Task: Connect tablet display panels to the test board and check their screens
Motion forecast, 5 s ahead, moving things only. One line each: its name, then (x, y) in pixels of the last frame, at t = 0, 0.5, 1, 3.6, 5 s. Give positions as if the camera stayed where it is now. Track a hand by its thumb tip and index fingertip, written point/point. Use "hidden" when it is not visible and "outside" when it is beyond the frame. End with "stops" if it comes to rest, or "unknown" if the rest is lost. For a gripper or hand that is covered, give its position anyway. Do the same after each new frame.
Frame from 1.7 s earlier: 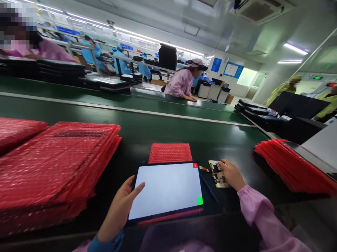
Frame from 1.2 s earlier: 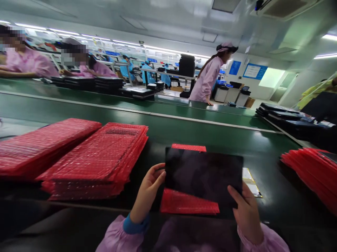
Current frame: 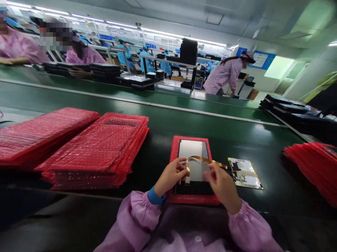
orange flex cable: (203, 160) (205, 161) (206, 158) (280, 189) (280, 189)
blue pry tool: (230, 180) (243, 180) (208, 175) (217, 176) (217, 176)
red bubble wrap bag: (103, 142) (103, 142) (103, 142) (115, 132) (167, 182)
left hand: (189, 171)/(189, 161) (193, 173)/(189, 159) (186, 168)/(186, 159) (65, 123)/(57, 122) (155, 153)/(154, 158)
right hand: (206, 174)/(205, 168) (235, 178)/(226, 175) (189, 171)/(196, 180) (234, 179)/(235, 164) (265, 189)/(259, 185)

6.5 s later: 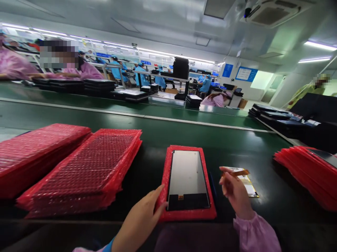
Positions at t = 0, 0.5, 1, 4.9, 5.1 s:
tablet display panel: (324, 158) (324, 158) (324, 158) (189, 182) (186, 188)
orange flex cable: (240, 173) (262, 178) (249, 175) (239, 173) (229, 173)
red bubble wrap bag: (90, 162) (90, 162) (90, 162) (187, 188) (186, 190)
left hand: (164, 200)/(165, 185) (165, 186)/(162, 176) (172, 180)/(167, 183) (175, 188)/(173, 181) (176, 188)/(175, 175)
right hand: (224, 173)/(220, 169) (240, 168)/(242, 164) (216, 189)/(212, 181) (242, 172)/(235, 168) (214, 187)/(211, 179)

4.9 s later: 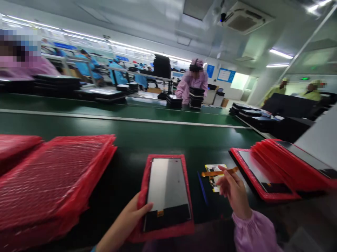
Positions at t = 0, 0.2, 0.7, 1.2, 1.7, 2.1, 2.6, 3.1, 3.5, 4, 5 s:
tablet display panel: (167, 192) (165, 198) (161, 188) stops
orange flex cable: (220, 172) (210, 174) (202, 178) (193, 182) (183, 181) (177, 186) (174, 190) (176, 185) (175, 187) (173, 189) (199, 175)
red bubble wrap bag: (166, 198) (164, 201) (155, 192) stops
left hand: (154, 199)/(152, 191) (155, 199)/(154, 184) unknown
right hand: (222, 171)/(216, 167) (196, 191)/(193, 182) unknown

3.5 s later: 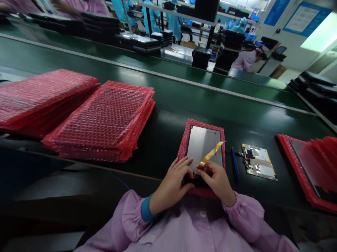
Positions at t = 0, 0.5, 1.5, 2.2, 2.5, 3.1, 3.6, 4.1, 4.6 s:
orange flex cable: (211, 154) (208, 154) (243, 152) (208, 154) stops
left hand: (190, 185)/(192, 181) (191, 185)/(193, 180) (191, 183)/(199, 177) (191, 183)/(198, 183) (191, 184)/(198, 183) (191, 184)/(198, 182) (192, 183)/(198, 182) (191, 183)/(198, 182) (190, 183)/(201, 173)
right hand: (199, 170)/(197, 170) (198, 171)/(196, 171) (222, 159)/(221, 157) (199, 170)/(195, 169) (200, 168)/(197, 167) (198, 169)/(196, 170) (198, 170)/(195, 169) (197, 171)/(195, 171) (200, 169)/(196, 168)

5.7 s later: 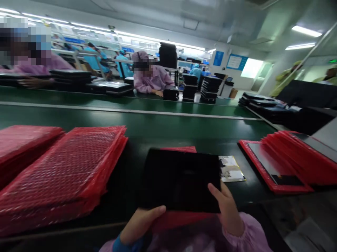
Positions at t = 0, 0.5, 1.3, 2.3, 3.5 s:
tablet display panel: (182, 181) (165, 174) (174, 178) (173, 178) (169, 191)
left hand: (164, 203)/(168, 198) (159, 196)/(166, 193) (166, 206)/(171, 212) (165, 209)/(169, 209) (130, 167)/(140, 165)
right hand: (211, 184)/(205, 179) (226, 160)/(220, 157) (227, 163)/(222, 159) (208, 190)/(212, 173) (211, 209)/(207, 187)

